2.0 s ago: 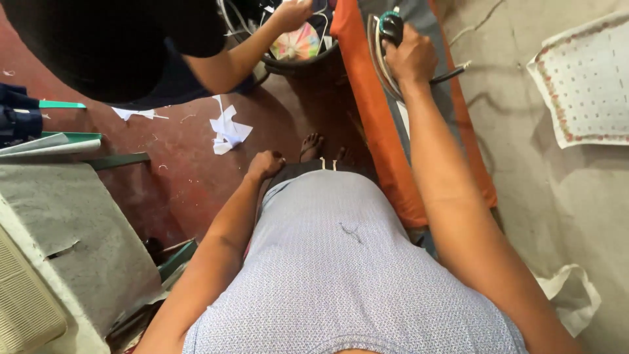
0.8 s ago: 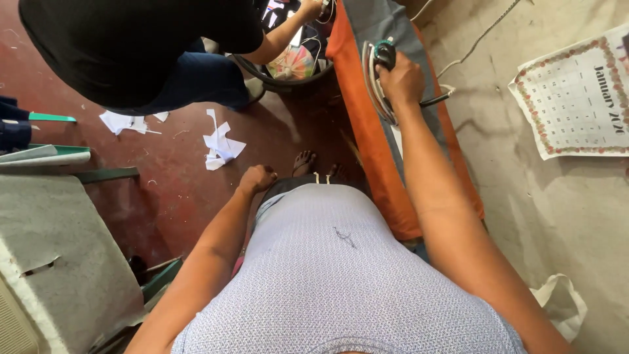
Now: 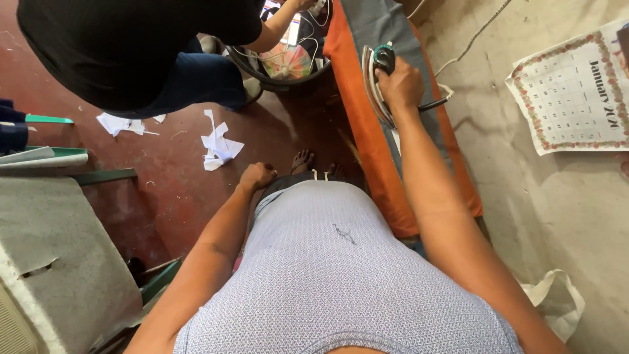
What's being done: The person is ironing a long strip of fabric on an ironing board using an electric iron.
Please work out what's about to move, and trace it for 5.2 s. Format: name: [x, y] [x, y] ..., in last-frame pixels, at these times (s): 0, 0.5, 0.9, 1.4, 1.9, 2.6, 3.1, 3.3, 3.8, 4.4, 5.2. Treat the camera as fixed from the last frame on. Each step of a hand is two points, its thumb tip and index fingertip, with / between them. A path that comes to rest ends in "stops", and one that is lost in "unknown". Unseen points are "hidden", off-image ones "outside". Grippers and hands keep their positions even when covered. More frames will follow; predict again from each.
electric iron with black and teal handle: [380, 81] [372, 69] [373, 66] [396, 123] [422, 201] [427, 201] [413, 172] [413, 168] [413, 165] [411, 162] [395, 122]
left hand: [276, 171]/[273, 174] [275, 171]/[272, 173] [276, 172]/[273, 175] [330, 127]/[326, 108] [377, 112]/[379, 85] [381, 106]/[388, 77] [376, 106]/[382, 77] [376, 105]/[383, 75] [377, 104]/[384, 72] [377, 105]/[383, 73] [314, 146]/[306, 144]
right hand: [376, 71]/[391, 71] [369, 60]/[382, 60] [369, 58]/[384, 57] [393, 115]/[408, 116] [421, 196]/[435, 197] [425, 197]/[441, 191] [411, 167]/[428, 178] [410, 162]/[426, 173] [408, 159]/[425, 170] [407, 156]/[423, 168] [394, 110]/[401, 112]

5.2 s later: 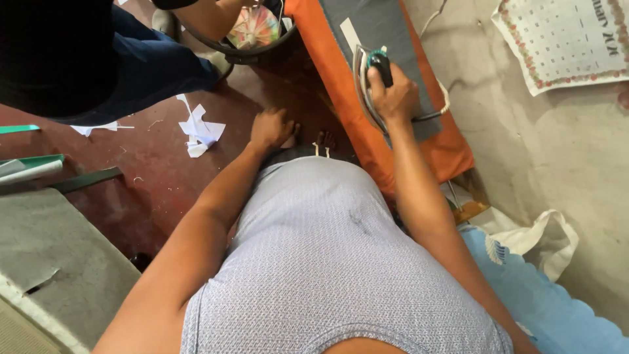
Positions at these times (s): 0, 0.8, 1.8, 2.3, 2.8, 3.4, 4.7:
electric iron with black and teal handle: [375, 84] [346, 26] [352, 28] [351, 32] [352, 34] [382, 96] [384, 115]
left hand: [295, 121]/[286, 119] [254, 164]/[253, 167] [257, 159]/[256, 162] [257, 158]/[256, 161] [258, 159]/[257, 161] [267, 151]/[264, 151] [268, 147]/[262, 149]
right hand: [372, 70]/[381, 71] [341, 1]/[351, 7] [348, 1]/[359, 10] [347, 7]/[357, 13] [348, 7]/[364, 22] [378, 71]/[387, 85] [384, 107]/[393, 105]

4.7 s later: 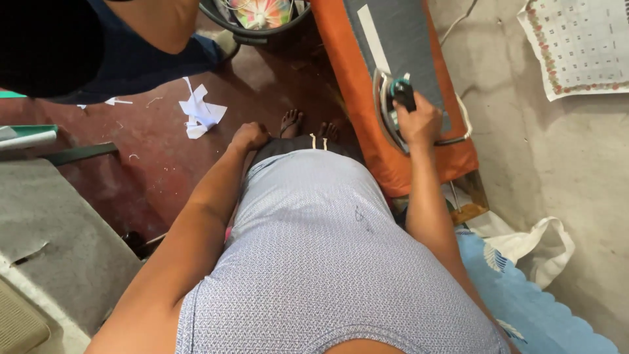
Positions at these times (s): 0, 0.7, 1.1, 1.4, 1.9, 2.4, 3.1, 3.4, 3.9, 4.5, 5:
electric iron with black and teal handle: [396, 108] [371, 34] [366, 22] [363, 23] [367, 31] [369, 29] [381, 63] [372, 36] [372, 30] [403, 138] [407, 145]
left hand: [272, 132]/[266, 134] [263, 140]/[261, 141] [261, 139]/[259, 141] [259, 142]/[257, 143] [260, 144]/[256, 147] [260, 145]/[256, 145] [260, 142]/[258, 144] [256, 144]/[252, 146] [260, 142]/[258, 144] [271, 132]/[265, 133] [271, 133]/[264, 133]
right hand: [397, 99]/[406, 98] [370, 20]/[382, 20] [365, 9]/[377, 8] [362, 7]/[376, 9] [363, 16]/[379, 18] [366, 17]/[378, 14] [377, 52]/[391, 52] [369, 23]/[382, 20] [369, 19]/[381, 16] [403, 129]/[413, 133] [407, 138]/[420, 146]

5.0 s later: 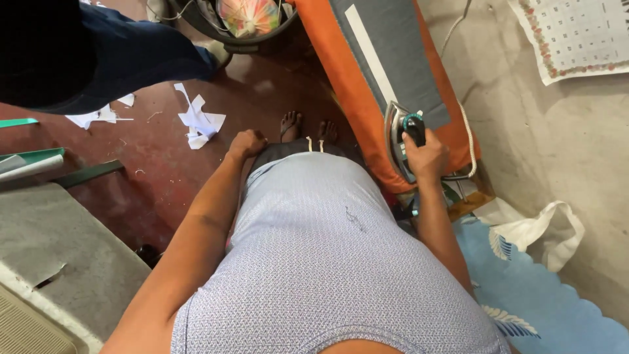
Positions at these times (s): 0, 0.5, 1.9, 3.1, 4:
electric iron with black and teal handle: [407, 140] [388, 98] [347, 27] [412, 144] [414, 141]
left hand: [270, 139]/[263, 139] [270, 138]/[265, 138] [260, 147]/[258, 151] [274, 140]/[269, 141] [374, 96]/[384, 80]
right hand: [406, 133]/[420, 140] [385, 85]/[398, 95] [339, 3]/[359, 19] [409, 131]/[420, 148] [415, 130]/[430, 149]

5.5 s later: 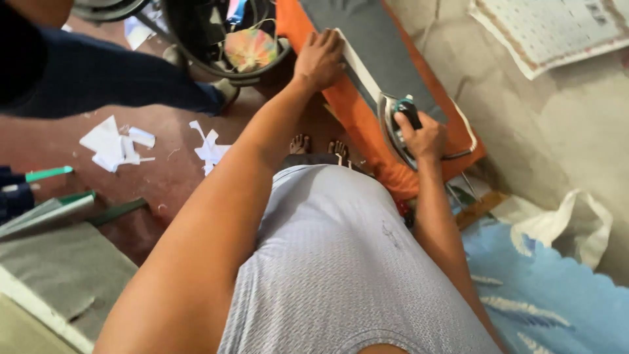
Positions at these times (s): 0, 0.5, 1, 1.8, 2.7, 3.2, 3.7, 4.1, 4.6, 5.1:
electric iron with black and teal handle: [402, 126] [402, 119] [402, 122] [480, 215] [467, 204] [455, 207] [455, 207] [455, 207] hidden hidden
grey fabric piece with white strip: [378, 54] [378, 54] [378, 54] [378, 54] [378, 54] [378, 69] [337, 91] [279, 77] [229, 151] [241, 197]
white power cord: [457, 106] [457, 106] [457, 106] [457, 106] [457, 106] [457, 106] [477, 58] [377, 13] [407, 113] [393, 133]
left hand: [345, 65]/[342, 39] [343, 58]/[342, 31] [344, 56]/[342, 36] [308, 96]/[301, 76] [362, 86]/[349, 72] [352, 64]/[309, 63] [319, 98]/[314, 105] [281, 142]/[276, 145] [251, 196]/[249, 197] [266, 207]/[259, 206]
right hand: [398, 112]/[411, 118] [396, 105]/[411, 117] [396, 109]/[408, 117] [492, 193]/[498, 215] [488, 184]/[478, 193] [498, 26]/[488, 49] outside [382, 29]/[375, 32] [331, 115]/[324, 112] [317, 158]/[311, 151]

